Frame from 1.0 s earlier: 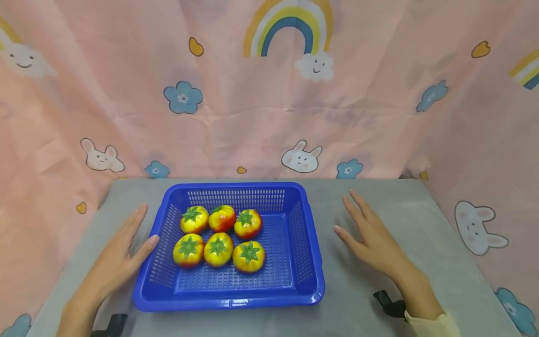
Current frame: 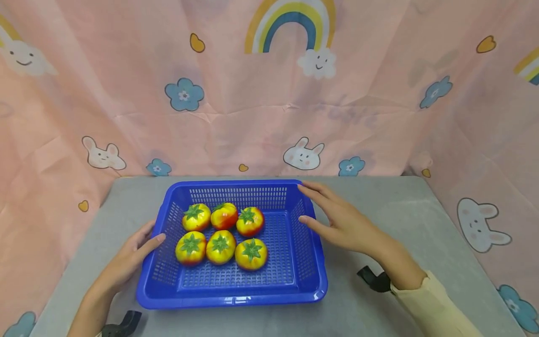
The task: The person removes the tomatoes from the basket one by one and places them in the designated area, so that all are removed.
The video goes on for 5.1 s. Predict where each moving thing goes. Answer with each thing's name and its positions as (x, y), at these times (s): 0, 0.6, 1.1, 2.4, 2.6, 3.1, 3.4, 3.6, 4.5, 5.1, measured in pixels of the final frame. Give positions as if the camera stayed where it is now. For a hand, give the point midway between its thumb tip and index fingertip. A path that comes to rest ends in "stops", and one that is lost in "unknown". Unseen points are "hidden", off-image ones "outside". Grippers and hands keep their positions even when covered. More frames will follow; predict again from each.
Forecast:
yellow-red tomato: (250, 222) (250, 222) (250, 222) (249, 222) (248, 223) (248, 224) (248, 223) (250, 221) (265, 214) (288, 206)
right hand: (306, 202) (281, 202) (266, 201) (251, 221) (251, 222) (251, 223) (252, 222) (253, 220) (267, 213) (291, 206)

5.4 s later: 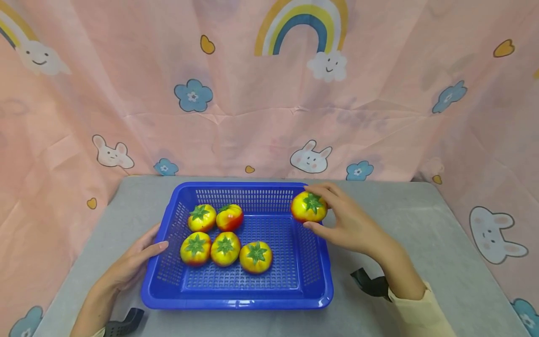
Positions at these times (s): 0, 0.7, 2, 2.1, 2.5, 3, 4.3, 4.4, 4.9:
yellow-red tomato: (309, 208) (338, 209) (334, 218) stops
right hand: (313, 206) (343, 208) (341, 217) (341, 216) (342, 216) (342, 216) (337, 210) (336, 209) (322, 203)

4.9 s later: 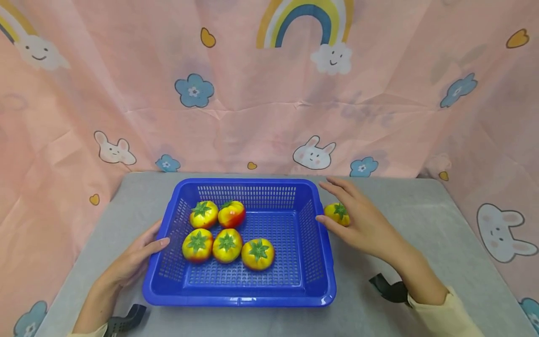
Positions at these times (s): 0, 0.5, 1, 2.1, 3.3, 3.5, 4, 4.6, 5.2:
yellow-red tomato: (258, 255) (258, 255) (258, 255) (255, 254) (258, 254) (258, 250) (264, 239) (273, 225) (290, 213)
right hand: (326, 200) (297, 204) (268, 213) (251, 251) (259, 253) (262, 251) (267, 240) (275, 226) (292, 212)

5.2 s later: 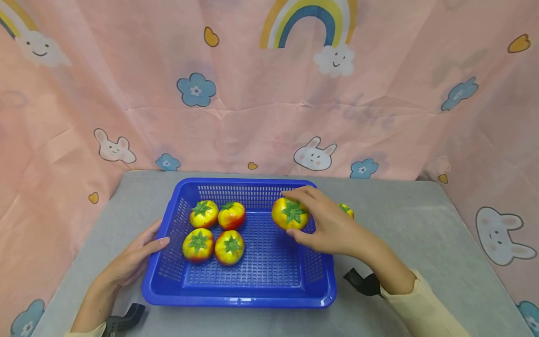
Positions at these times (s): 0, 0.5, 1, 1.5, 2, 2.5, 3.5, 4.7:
yellow-red tomato: (291, 213) (309, 211) (329, 211) (349, 207) (369, 207) (371, 210) (367, 217) (368, 217)
right hand: (293, 212) (314, 212) (334, 210) (353, 207) (375, 205) (378, 209) (374, 215) (376, 215)

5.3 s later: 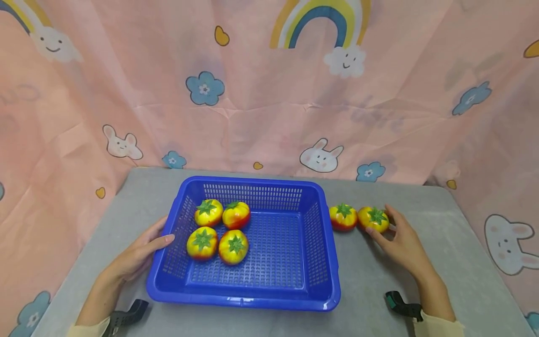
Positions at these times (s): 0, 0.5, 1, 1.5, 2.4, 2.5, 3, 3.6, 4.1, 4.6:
right hand: (383, 216) (382, 216) (380, 216) (381, 212) (352, 202) (349, 200) (328, 198) (302, 199) (276, 210) (252, 224)

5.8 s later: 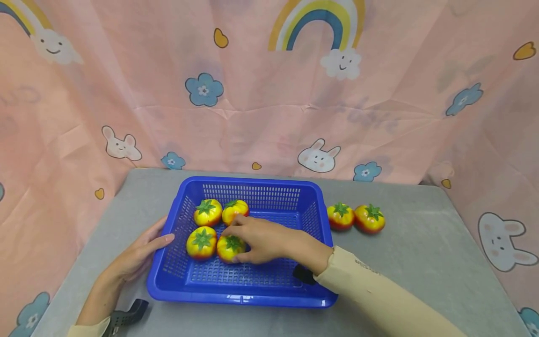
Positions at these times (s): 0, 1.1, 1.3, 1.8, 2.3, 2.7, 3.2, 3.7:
yellow-red tomato: (232, 247) (232, 253) (234, 253) (240, 249) (252, 236) (264, 228) (280, 221) (296, 217)
right hand: (236, 249) (233, 252) (235, 252) (241, 249) (253, 236) (267, 228) (283, 222) (298, 218)

